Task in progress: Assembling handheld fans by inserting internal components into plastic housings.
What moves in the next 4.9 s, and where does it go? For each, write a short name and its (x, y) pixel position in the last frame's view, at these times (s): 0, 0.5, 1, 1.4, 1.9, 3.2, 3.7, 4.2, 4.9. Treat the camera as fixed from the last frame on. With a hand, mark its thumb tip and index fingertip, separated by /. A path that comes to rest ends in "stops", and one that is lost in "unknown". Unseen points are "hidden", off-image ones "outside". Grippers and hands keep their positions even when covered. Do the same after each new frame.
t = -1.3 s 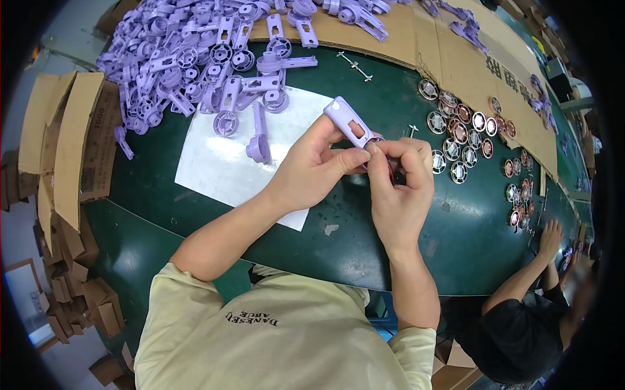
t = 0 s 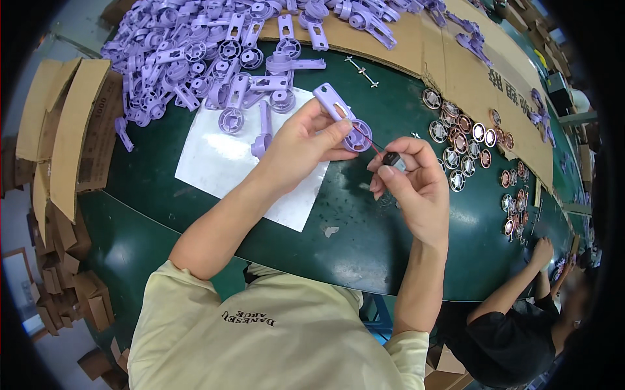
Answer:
purple plastic fan housing: (343, 118) (358, 122) (375, 127) (353, 124) (355, 129) (374, 138) (456, 95) (457, 18) hidden
small black motor with wires: (393, 162) (376, 152) (376, 149) (367, 150) (360, 157) hidden hidden hidden hidden
left hand: (347, 123)/(350, 114) (355, 137)/(351, 113) (361, 149)/(364, 140) (362, 151)/(367, 136) (359, 145)/(369, 141) (363, 162)/(359, 140) (355, 160)/(353, 124) (348, 167)/(355, 146) (367, 168)/(364, 154)
right hand: (388, 164)/(387, 148) (373, 160)/(382, 147) (368, 158)/(376, 152) (360, 164)/(377, 149) (373, 155)/(374, 147) (362, 162)/(370, 145) (461, 107)/(459, 103) (448, 29)/(456, 23) (461, 47)/(466, 37)

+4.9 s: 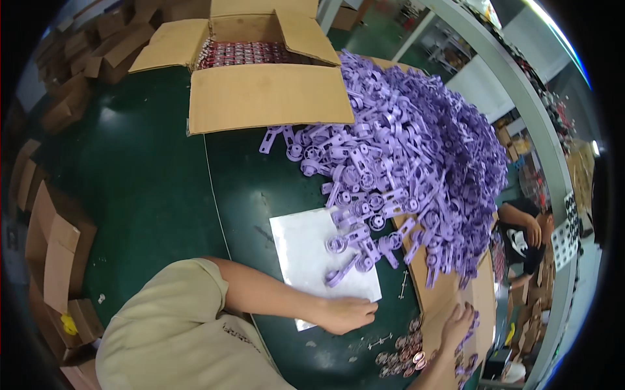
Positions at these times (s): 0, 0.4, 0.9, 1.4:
open cardboard box of components: (254, 73) (254, 73) (254, 73) (257, 59)
left hand: (357, 326)/(363, 319) (348, 239)/(363, 228) (279, 61)/(282, 42) (251, 96)/(235, 81)
right hand: (459, 308)/(467, 305) (432, 360)/(440, 354) (364, 353)/(381, 344) (305, 247)/(326, 219)

